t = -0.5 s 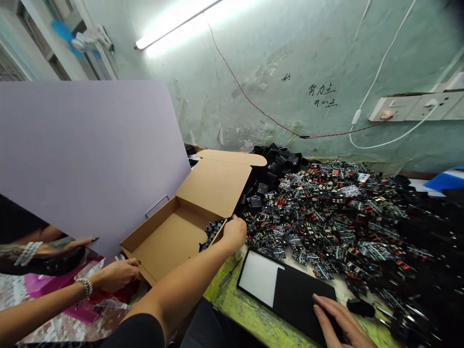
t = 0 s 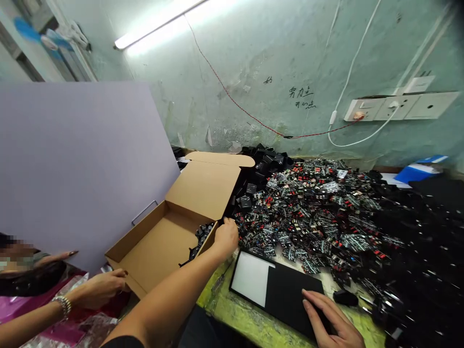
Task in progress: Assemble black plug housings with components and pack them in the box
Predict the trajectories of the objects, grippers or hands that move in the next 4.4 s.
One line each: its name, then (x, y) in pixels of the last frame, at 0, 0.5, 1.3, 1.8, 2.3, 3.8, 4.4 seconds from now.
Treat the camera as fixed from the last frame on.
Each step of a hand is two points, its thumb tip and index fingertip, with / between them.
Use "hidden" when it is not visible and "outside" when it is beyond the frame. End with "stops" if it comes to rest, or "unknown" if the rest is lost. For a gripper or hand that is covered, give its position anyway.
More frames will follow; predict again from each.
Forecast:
black plug housing: hidden hidden (265, 243) (279, 273) (272, 274) (265, 273) (280, 278)
left hand: (230, 234)/(232, 226) (240, 230)/(234, 224) (269, 247)/(268, 229) (284, 279)/(283, 267) (282, 278)/(276, 270) (275, 283)/(278, 272) (292, 297)/(300, 283)

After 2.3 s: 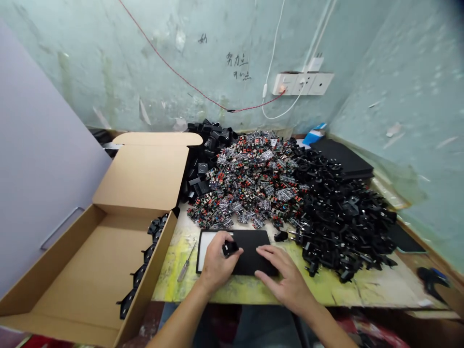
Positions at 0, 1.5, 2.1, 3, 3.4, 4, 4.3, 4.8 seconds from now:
black plug housing: (230, 248) (224, 250) (236, 251) (238, 253) (237, 251) (233, 245) (228, 240) (210, 246)
left hand: (238, 248)/(232, 244) (233, 255)/(234, 244) (247, 262)/(252, 247) (254, 261)/(260, 252) (248, 260)/(252, 244) (232, 245)/(231, 244) (230, 243)/(232, 239) (219, 241)/(221, 239)

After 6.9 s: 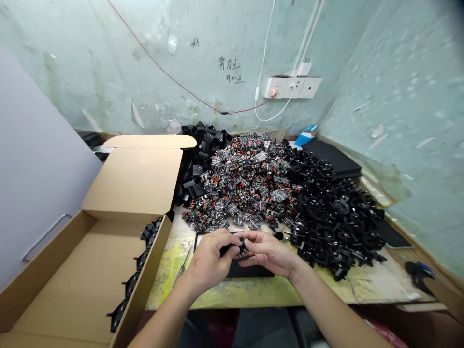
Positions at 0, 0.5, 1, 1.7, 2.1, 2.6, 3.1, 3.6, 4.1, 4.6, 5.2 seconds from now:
black plug housing: (227, 249) (233, 246) (227, 242) (232, 251) (232, 251) (231, 250) (232, 248) (233, 244) (237, 240) (240, 245) (238, 248)
small circuit board: (243, 248) (242, 240) (244, 237) (241, 249) (239, 249) (238, 249) (238, 248) (238, 242) (240, 243) (242, 245) (241, 248)
left hand: (236, 246)/(243, 248) (235, 242)/(242, 240) (237, 253)/(230, 215) (246, 260)/(246, 239) (245, 260)/(246, 241) (244, 261)/(246, 241) (242, 259)/(247, 239) (239, 244)/(242, 229) (239, 239)/(244, 229) (240, 236)/(248, 228) (248, 265)/(246, 231)
right hand: (244, 243)/(234, 236) (241, 236)/(235, 230) (248, 243)/(245, 224) (246, 259)/(243, 238) (245, 257)/(240, 238) (244, 257)/(239, 241) (243, 259)/(238, 240) (243, 252)/(239, 233) (244, 253)/(240, 229) (245, 253)/(244, 237) (245, 258)/(244, 239)

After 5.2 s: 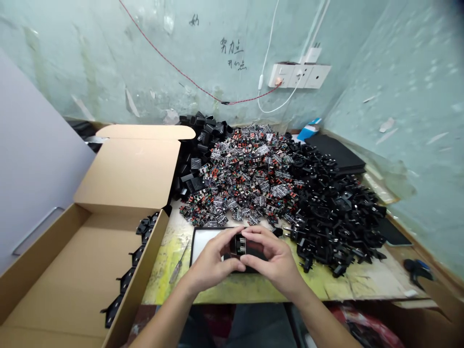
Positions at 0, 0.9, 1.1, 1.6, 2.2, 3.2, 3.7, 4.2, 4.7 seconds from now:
black plug housing: (236, 246) (230, 241) (229, 243) (223, 248) (224, 248) (230, 252) (231, 251) (233, 246) (231, 241)
small circuit board: (240, 246) (249, 242) (246, 244) (242, 249) (250, 244) (238, 252) (237, 251) (237, 247) hidden
left hand: (246, 263)/(245, 227) (240, 256)/(240, 231) (244, 259)/(239, 234) (248, 258)/(240, 249) (243, 266)/(238, 240) (245, 266)/(247, 244) (245, 263)/(247, 243) (241, 260)/(242, 233) (234, 239)/(237, 232)
right hand: (244, 255)/(243, 236) (253, 252)/(253, 232) (252, 256)/(252, 237) (248, 262)/(248, 245) (255, 255)/(255, 237) (245, 262)/(239, 241) (245, 259)/(237, 240) (244, 256)/(236, 240) (239, 254)/(232, 232)

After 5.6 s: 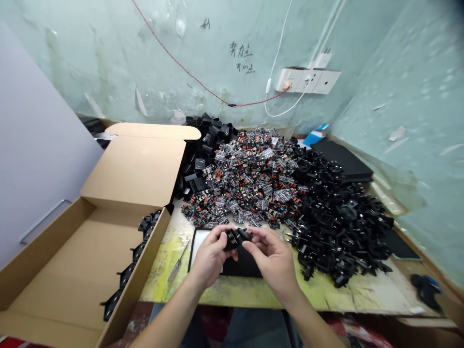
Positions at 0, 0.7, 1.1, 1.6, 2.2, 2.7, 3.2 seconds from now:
black plug housing: (231, 240) (221, 247) (225, 244) (226, 244) (223, 244) (226, 242) (220, 245)
black plug cap with metal prongs: (244, 237) (233, 243) (231, 243) (231, 244) (229, 242) (231, 238) (225, 246)
left hand: (228, 232)/(233, 231) (217, 236)/(228, 237) (221, 234)/(230, 235) (226, 236)/(231, 237) (233, 240)/(231, 238) (223, 222)/(230, 235) (211, 217)/(220, 231)
right hand: (247, 241)/(248, 229) (233, 258)/(238, 239) (228, 257)/(231, 230) (230, 256)/(229, 232) (233, 248)/(228, 231) (226, 254)/(230, 229) (220, 259)/(223, 231)

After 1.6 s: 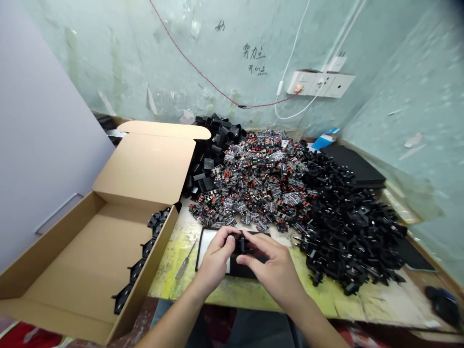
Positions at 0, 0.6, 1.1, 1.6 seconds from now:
left hand: (236, 235)/(241, 236) (244, 240)/(241, 237) (234, 221)/(239, 235) (222, 216)/(230, 230)
right hand: (239, 255)/(239, 231) (243, 248)/(239, 230) (235, 253)/(240, 229) (230, 258)/(233, 230)

